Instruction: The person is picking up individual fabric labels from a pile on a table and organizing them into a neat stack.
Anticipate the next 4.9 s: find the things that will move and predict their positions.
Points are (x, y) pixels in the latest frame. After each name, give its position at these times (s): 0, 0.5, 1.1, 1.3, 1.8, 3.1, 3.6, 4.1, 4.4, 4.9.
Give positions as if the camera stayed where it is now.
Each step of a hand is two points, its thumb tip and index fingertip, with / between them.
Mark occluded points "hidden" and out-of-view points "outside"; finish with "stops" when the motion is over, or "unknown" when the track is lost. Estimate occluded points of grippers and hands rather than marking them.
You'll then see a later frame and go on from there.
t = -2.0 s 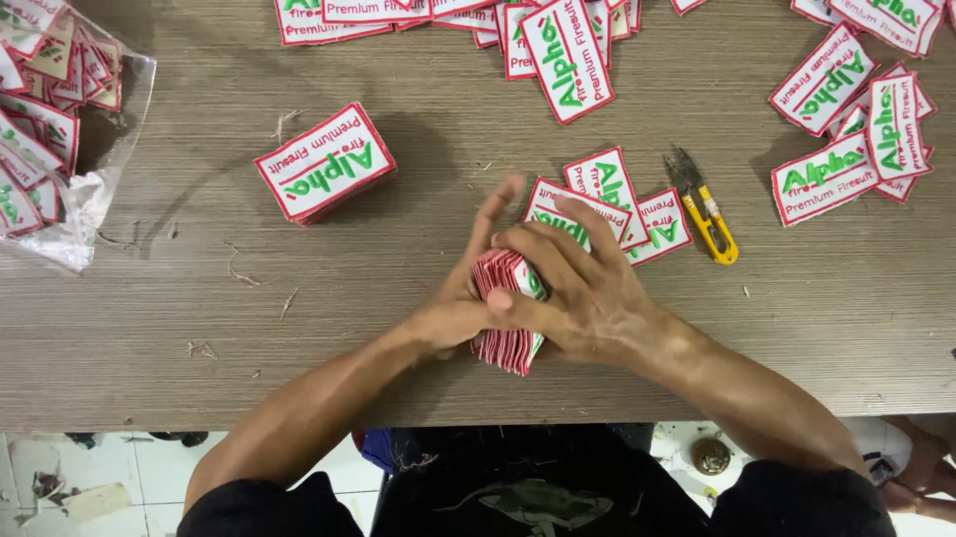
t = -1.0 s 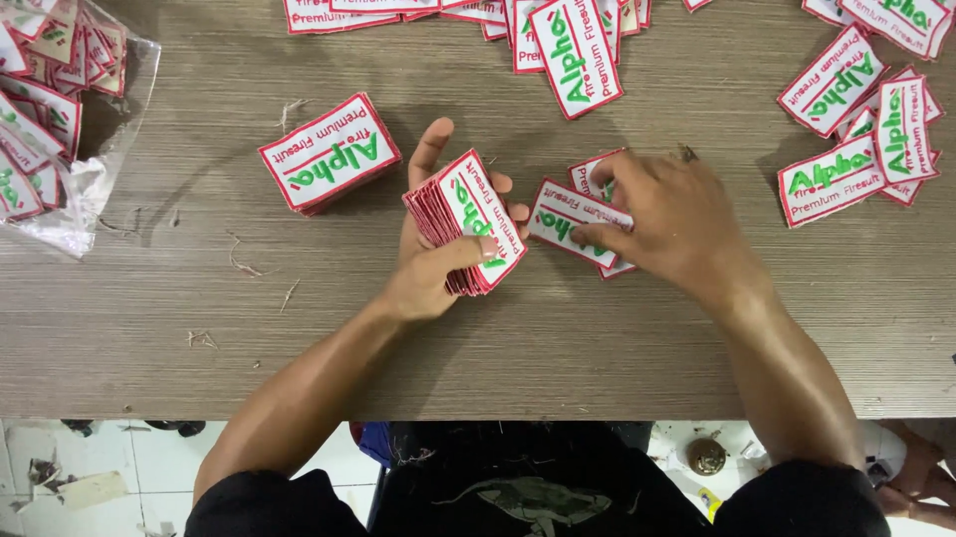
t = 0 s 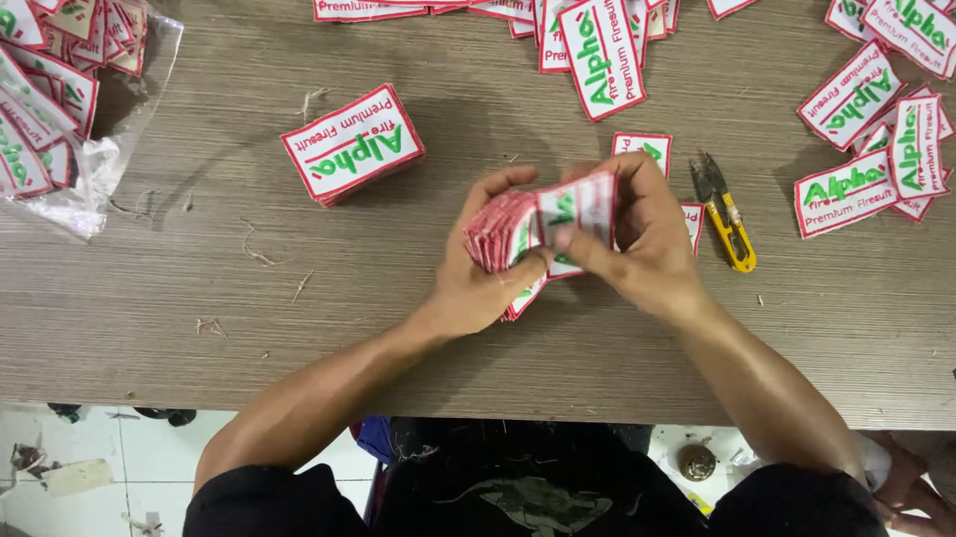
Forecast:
stack of red-edged Alpha labels: (503, 246) (505, 245) (509, 257) (518, 271) (516, 270) (501, 240) (484, 243) (500, 259) (532, 296) (527, 293)
Alpha fabric label: (575, 224) (581, 238) (527, 269) (535, 276) (531, 273) (516, 239) hidden hidden hidden hidden
Alpha fabric label: (642, 155) (642, 155) (642, 155) (642, 155) (642, 155) (663, 172) (505, 249) (513, 279) (546, 334) (546, 326)
Alpha fabric label: (684, 228) (684, 228) (684, 228) (684, 228) (684, 228) (684, 228) (604, 239) (590, 244) (600, 226) (586, 225)
left hand: (534, 250)/(513, 174) (545, 253)/(521, 162) (552, 273)/(536, 174) (557, 289)/(532, 164) (543, 280)/(535, 168) (541, 236)/(517, 164) (525, 254)/(500, 161) (530, 282)/(530, 175) (547, 328)/(591, 234) (543, 320)/(592, 226)
right hand: (552, 235)/(584, 182) (576, 250)/(579, 207) (556, 353)/(575, 186) (517, 328)/(529, 227) (541, 391)/(496, 216) (687, 146)/(694, 121) (584, 210)/(586, 209) (600, 228)/(602, 216) (621, 191)/(620, 203) (593, 235)/(612, 156)

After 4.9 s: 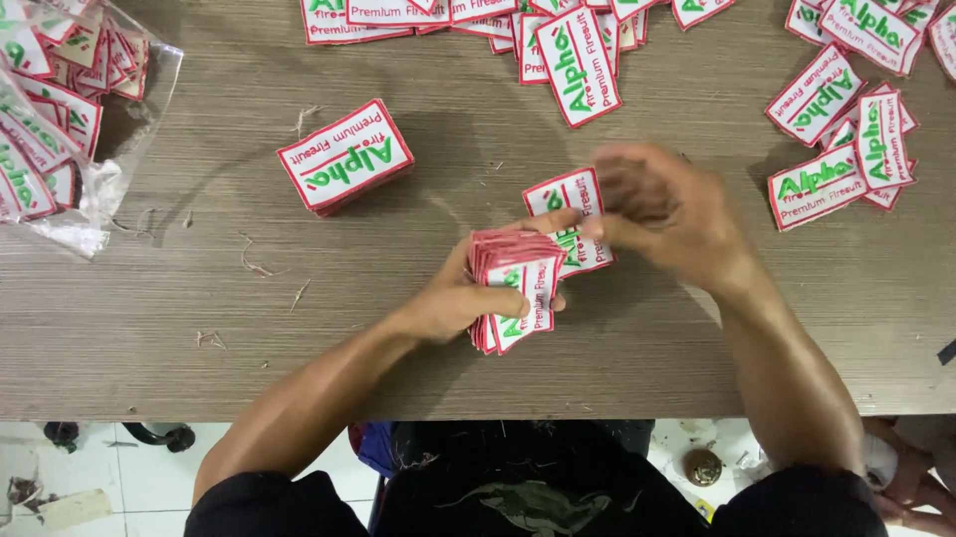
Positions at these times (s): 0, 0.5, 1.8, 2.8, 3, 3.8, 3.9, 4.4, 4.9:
stack of red-edged Alpha labels: (514, 288) (504, 276) (513, 268) (508, 264) (500, 257) (496, 251) (504, 258) (527, 280) (522, 283)
Alpha fabric label: (523, 303) (511, 286) (526, 274) (516, 264) (509, 258) hidden hidden hidden hidden
Alpha fabric label: (569, 222) (562, 204) (546, 179) (552, 189) (575, 172) (524, 250) (522, 260) hidden hidden
left hand: (530, 312)/(573, 221) (526, 305)/(557, 222) (534, 285)/(541, 173) (475, 258)/(553, 183) (469, 265)/(505, 144) (490, 254)/(512, 169) (498, 250)/(516, 171) (548, 274)/(526, 177) (554, 281)/(518, 171)
right hand: (575, 231)/(591, 157) (628, 171)/(624, 205) (623, 209)/(620, 221) (600, 199)/(603, 214) (622, 184)/(621, 199) (551, 264)/(577, 239) (564, 296)/(592, 225) (514, 337)/(546, 242) (523, 393)/(528, 216)

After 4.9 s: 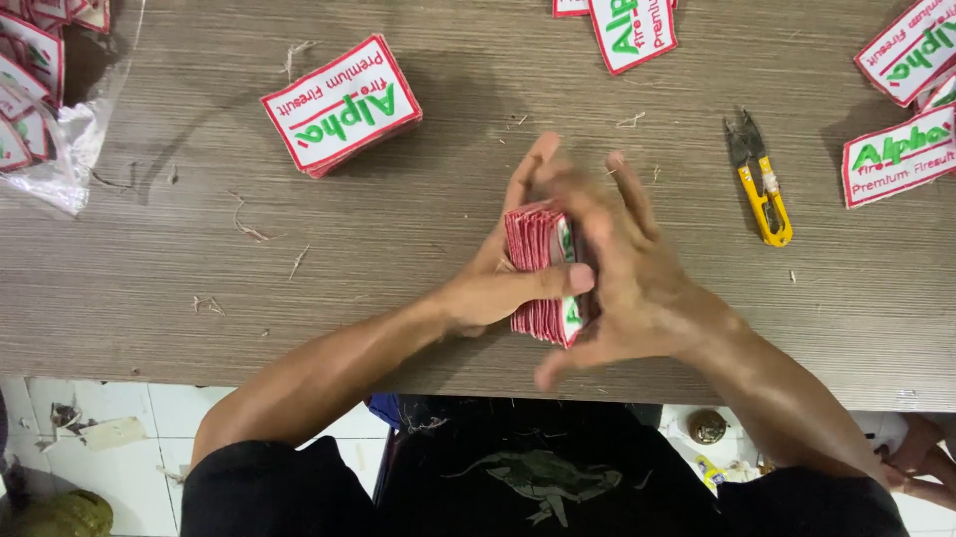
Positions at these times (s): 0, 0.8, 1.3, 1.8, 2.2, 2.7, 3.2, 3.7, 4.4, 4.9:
stack of red-edged Alpha labels: (544, 273) (582, 194) (583, 214) (574, 199) (571, 208) (577, 212) (398, 82) (296, 105) stops
left hand: (583, 277)/(546, 135) (519, 271)/(486, 137) (570, 253)/(534, 175) (599, 307)/(623, 207) (552, 251)/(525, 141) (546, 249)/(548, 168) (248, 182)/(92, 52) (154, 162)/(214, 96) (145, 177)/(218, 93) (56, 183)/(206, 95)
right hand: (538, 394)/(555, 195) (606, 227)/(595, 173) (608, 249)/(614, 178) (589, 243)/(609, 168) (580, 226)/(584, 162) (591, 242)/(588, 164) (429, 75)/(458, 12) (319, 92)/(330, 42) (324, 79)/(297, 83) (323, 34)/(316, 76)

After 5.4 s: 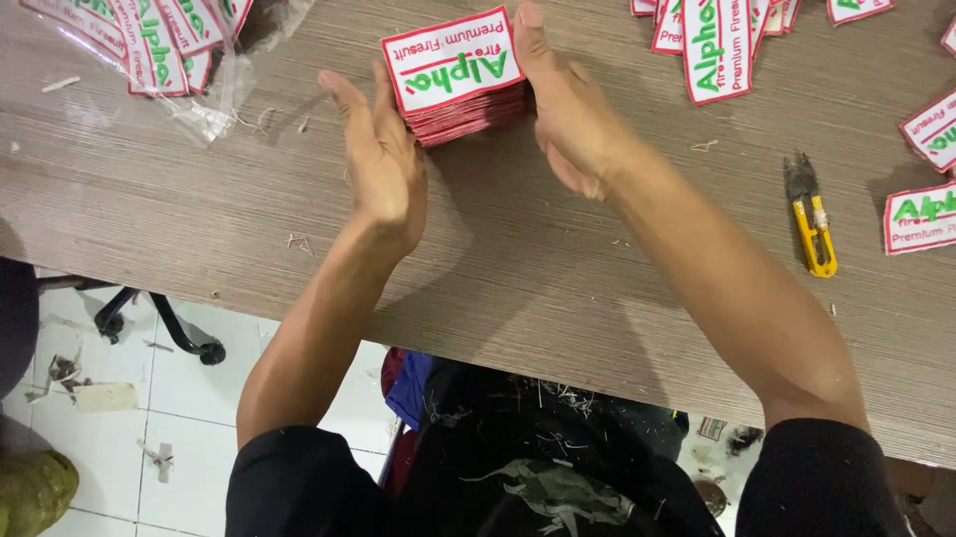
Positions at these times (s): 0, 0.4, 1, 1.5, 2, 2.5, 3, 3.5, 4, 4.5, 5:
pile of loose Alpha labels: (715, 30) (715, 30) outside outside outside outside outside (683, 15) (735, 26) stops
Alpha fabric label: hidden hidden hidden hidden hidden hidden hidden hidden hidden (698, 102) (691, 120)
Alpha fabric label: hidden hidden hidden hidden hidden hidden hidden hidden hidden (765, 68) (768, 94)
left hand: (323, 90)/(381, 57) (346, 225)/(347, 153) (707, 298)/(733, 237) (710, 268)/(729, 224) (699, 269)/(728, 224) (690, 277)/(725, 228) (701, 273)/(691, 244) (686, 281)/(688, 245) (676, 302)/(703, 260) (659, 191)/(659, 185) (659, 152)/(644, 122)
right hand: (528, 8)/(475, 46) outside outside outside outside outside outside outside outside (840, 45)/(860, 2) (694, 158)/(727, 159)

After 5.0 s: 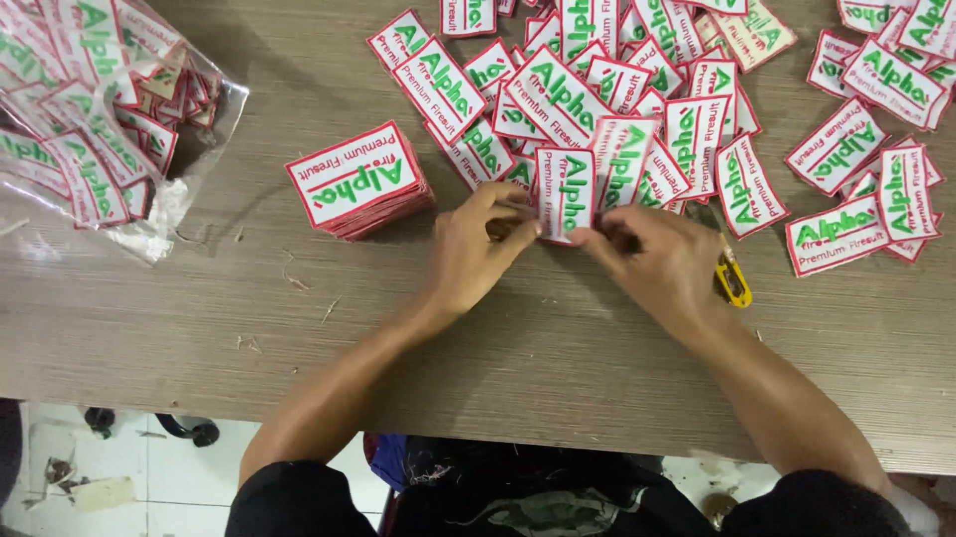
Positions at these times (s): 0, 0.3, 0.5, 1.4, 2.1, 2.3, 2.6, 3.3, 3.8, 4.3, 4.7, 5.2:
Alpha fabric label: (565, 194) (551, 214) (534, 247) hidden hidden hidden hidden hidden hidden hidden hidden hidden
Alpha fabric label: (621, 167) (626, 168) (626, 168) (525, 250) (512, 257) (505, 260) (512, 254) stops
Alpha fabric label: hidden hidden hidden (635, 166) (635, 166) (635, 166) (634, 176) (573, 236) (558, 262) (554, 270) (558, 271) (580, 254)
left hand: (543, 224)/(528, 197) (556, 260)/(508, 186) (502, 190)/(538, 205) (447, 194)/(568, 208) (459, 201)/(550, 220) (528, 229)/(537, 239) (533, 234)/(539, 235) (546, 246)/(534, 228) (553, 252)/(552, 226) (548, 247)/(547, 235) (498, 205)/(548, 228) (471, 197)/(546, 222)
right hand: (575, 226)/(606, 222) (581, 237)/(579, 253) (565, 264)/(562, 285) (556, 303)/(550, 289) (544, 317)/(542, 299) (602, 230)/(635, 212) (614, 209)/(687, 159) (590, 266)/(597, 257) (590, 251)/(598, 230) (589, 254)/(588, 237) (590, 247)/(588, 235) (613, 233)/(612, 224)

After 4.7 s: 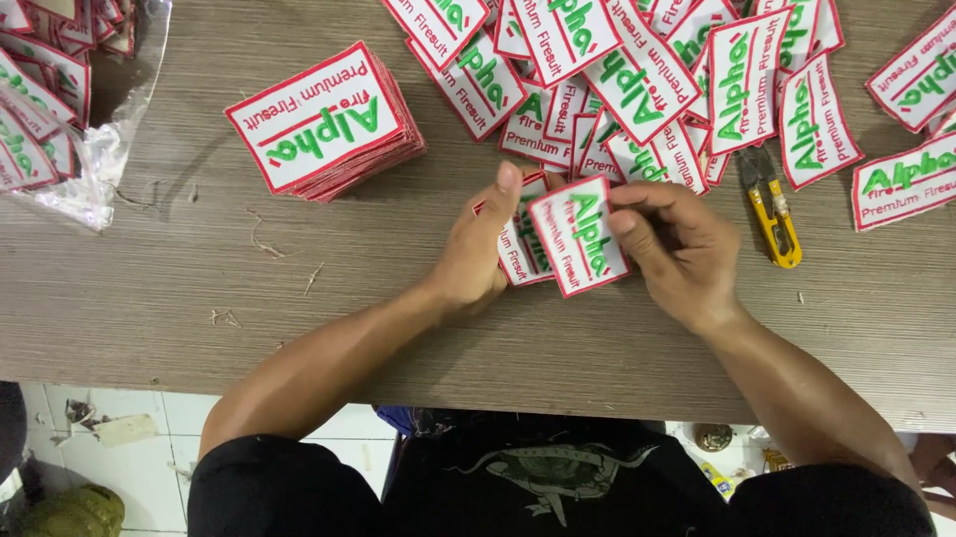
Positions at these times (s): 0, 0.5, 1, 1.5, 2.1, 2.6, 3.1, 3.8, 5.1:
Alpha fabric label: (578, 236) (604, 214) (601, 218) (600, 218) (599, 220) (547, 244) (529, 220) hidden hidden
Alpha fabric label: (639, 72) (639, 72) (639, 72) (639, 72) (639, 72) (639, 72) (662, 116) (547, 217) (529, 241)
Alpha fabric label: hidden hidden hidden hidden hidden hidden hidden (658, 152) (634, 185)
left hand: (506, 160)/(569, 188) (471, 150)/(567, 180) (474, 149)/(571, 173) (479, 149)/(573, 175) (481, 149)/(564, 176) (558, 211)/(580, 189) (561, 208)/(557, 177) (560, 210)/(551, 166) (556, 263)/(536, 129)
right hand: (619, 208)/(617, 191) (649, 190)/(648, 176) (636, 200)/(639, 178) (633, 205)/(638, 177) (631, 205)/(638, 179) (645, 153)/(699, 102) (647, 184)/(775, 135) (547, 297)/(612, 207) (679, 175)/(705, 166)

